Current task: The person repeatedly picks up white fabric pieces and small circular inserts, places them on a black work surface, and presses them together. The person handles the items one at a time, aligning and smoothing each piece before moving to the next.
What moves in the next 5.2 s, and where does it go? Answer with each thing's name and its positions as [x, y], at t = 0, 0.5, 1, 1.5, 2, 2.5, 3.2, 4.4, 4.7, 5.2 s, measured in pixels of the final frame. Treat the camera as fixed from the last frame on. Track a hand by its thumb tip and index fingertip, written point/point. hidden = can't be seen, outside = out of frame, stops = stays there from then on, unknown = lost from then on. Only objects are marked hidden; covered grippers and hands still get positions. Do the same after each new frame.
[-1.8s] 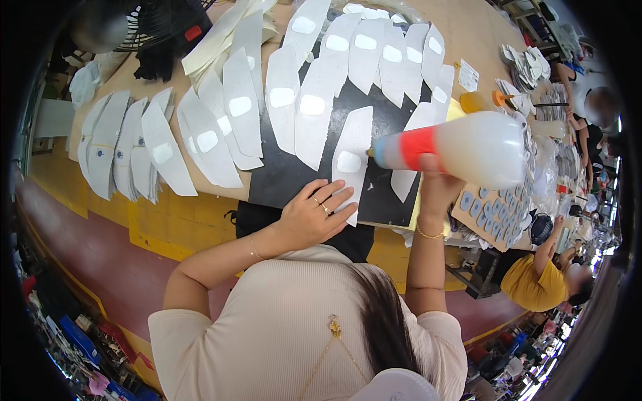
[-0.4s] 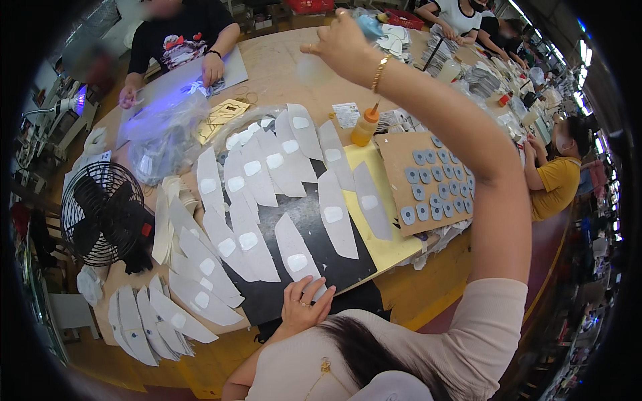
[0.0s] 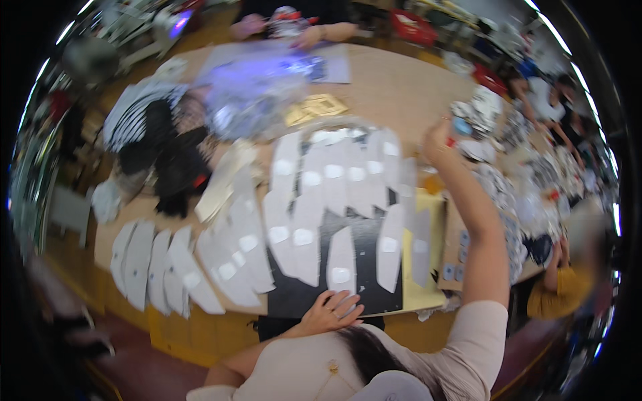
white fabric piece with patch: [342, 269] [342, 269] [342, 269] [334, 276] [378, 324] [335, 293] [342, 291] stops
glossy cream fabric piece: hidden [220, 176] [223, 154] [291, 127] [459, 189] [404, 257] [344, 289] [344, 304] stops
left hand: [359, 321]/[362, 305] [358, 322]/[365, 310] [356, 321]/[358, 302] [330, 314]/[336, 308] [365, 341]/[381, 325] [296, 297]/[301, 276] [306, 301]/[306, 293] [312, 302]/[302, 312] stops
right hand: [433, 141]/[434, 135] [288, 142]/[290, 136] [238, 123]/[246, 126] [349, 89]/[344, 77] [471, 186]/[464, 166] [430, 262]/[428, 255] [377, 290]/[376, 285] [382, 297]/[387, 301] stops

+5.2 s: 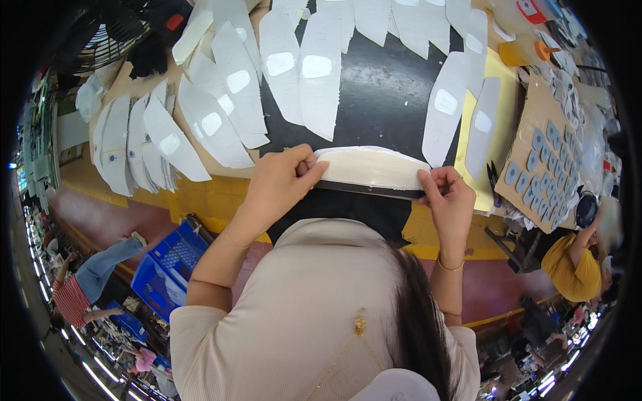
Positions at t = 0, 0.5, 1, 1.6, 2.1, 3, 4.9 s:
glossy cream fabric piece: [370, 169] [373, 169] [364, 167] [411, 173] [353, 159] [363, 157] [413, 176]
left hand: [325, 164]/[308, 173] [328, 168]/[315, 157] [341, 197]/[344, 152] [349, 192]/[357, 154] [310, 171]/[304, 141] [326, 184]/[324, 175] unknown
right hand: [422, 171]/[425, 179] [416, 177]/[438, 161] [370, 203]/[390, 154] [350, 190]/[358, 146] [331, 185]/[348, 139] [337, 177]/[343, 146] [422, 176]/[424, 153]

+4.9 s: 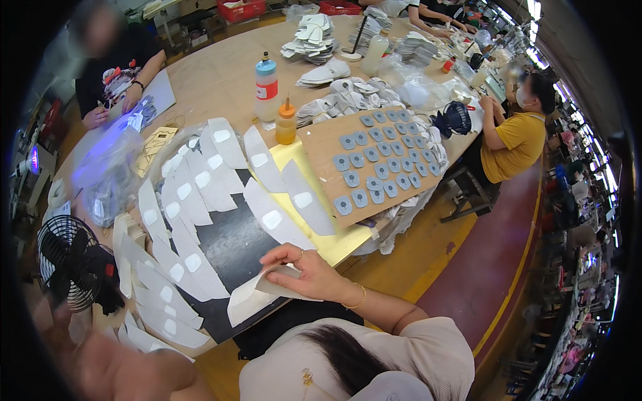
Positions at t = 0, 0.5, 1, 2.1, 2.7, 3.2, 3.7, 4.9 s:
glossy cream fabric piece: [269, 281] [247, 283] [269, 240] [322, 153] [356, 167] [360, 175] [330, 198] [250, 286]
white fabric piece with patch: [273, 220] [273, 220] [273, 220] [273, 220] [283, 219] [247, 271] [273, 286] [284, 296]
right hand: [272, 277]/[266, 264] [267, 285]/[268, 277] [327, 222]/[325, 219] [370, 176]/[370, 167] [395, 187]/[394, 177] [397, 187]/[395, 178] [376, 203]/[372, 194] [298, 257]/[308, 262]

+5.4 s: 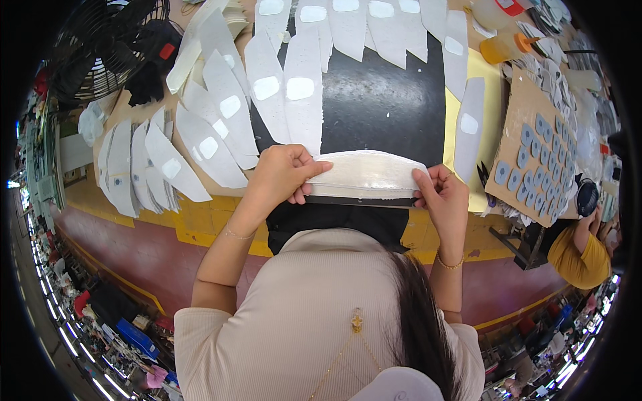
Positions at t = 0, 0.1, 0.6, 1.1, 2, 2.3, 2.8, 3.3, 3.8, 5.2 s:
glossy cream fabric piece: [367, 171] [367, 172] [368, 171] [373, 171] [362, 176] [358, 186] stops
glossy cream fabric piece: hidden hidden hidden hidden hidden hidden [193, 33] [309, 137] [392, 167] [347, 107]
left hand: [327, 164]/[310, 177] [327, 165]/[310, 177] [326, 164]/[309, 175] [317, 168]/[298, 171] [319, 211]/[311, 168] [261, 165]/[243, 133] [166, 67]/[164, 71] [258, 168]/[242, 148] [368, 172]/[368, 159] [333, 103]/[325, 78]
right hand: [416, 170]/[419, 181] [415, 170]/[419, 181] [414, 171]/[417, 181] [419, 176]/[436, 168] [394, 214]/[415, 170] [397, 212]/[423, 168] [416, 191]/[424, 165] [355, 212]/[365, 119] [395, 203]/[406, 188] [401, 105]/[388, 84]

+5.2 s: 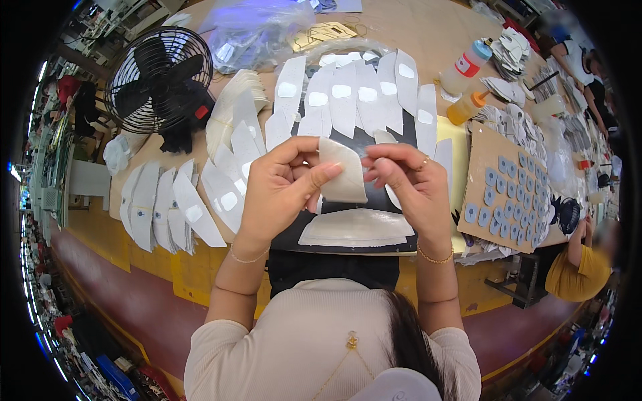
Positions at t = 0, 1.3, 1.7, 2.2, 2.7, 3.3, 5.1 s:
glossy cream fabric piece: [343, 168] [370, 189] [261, 160] [331, 212] [323, 209] [189, 107] [303, 188]
clear plastic backing film: hidden hidden hidden hidden [394, 226] [537, 298] hidden
left hand: [335, 165]/[330, 149] [364, 202]/[378, 175] [211, 127]/[235, 120] [330, 208]/[333, 200] [295, 176]/[306, 180] [154, 127]/[170, 91] [376, 251]/[387, 247]
right hand: [377, 165]/[369, 153] [375, 199]/[377, 193] [403, 264]/[407, 263] [376, 243]/[385, 198] [386, 249]/[393, 246] [532, 299]/[532, 296] [387, 207]/[365, 208]

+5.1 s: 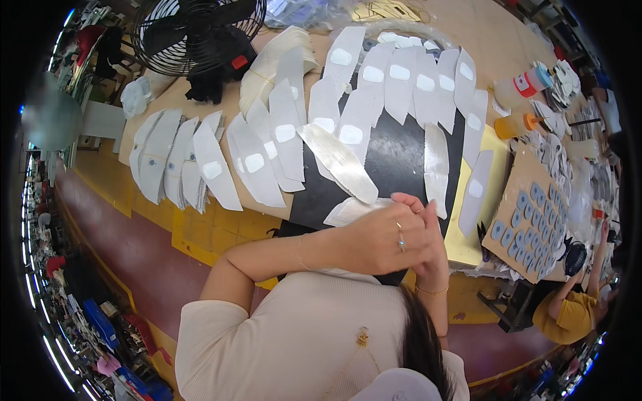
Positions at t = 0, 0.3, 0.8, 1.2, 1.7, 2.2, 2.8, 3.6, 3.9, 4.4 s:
glossy cream fabric piece: [339, 162] [339, 162] [341, 158] [339, 230] [323, 251] [319, 256] [385, 192] [507, 199] [426, 216] [378, 219]
white fabric piece with patch: [213, 168] [213, 168] [213, 168] [213, 168] [213, 168] [213, 168] [213, 168] [405, 223] [377, 208] [382, 197]
left hand: [406, 244]/[420, 244] [301, 130]/[302, 115] [307, 131]/[304, 127] [306, 255]/[302, 252] [298, 234]/[290, 231] [283, 255]/[277, 256] [229, 200]/[228, 209] [362, 217]/[370, 197] [343, 201]/[347, 185] [353, 209]/[347, 214]
right hand: [423, 201]/[398, 196] [383, 186]/[387, 175] [351, 124]/[336, 113] [351, 119]/[336, 112] [361, 274]/[330, 213] [335, 251]/[321, 208] [386, 206]/[388, 187] [506, 225]/[519, 209] [456, 229]/[459, 216] [413, 230]/[415, 218]

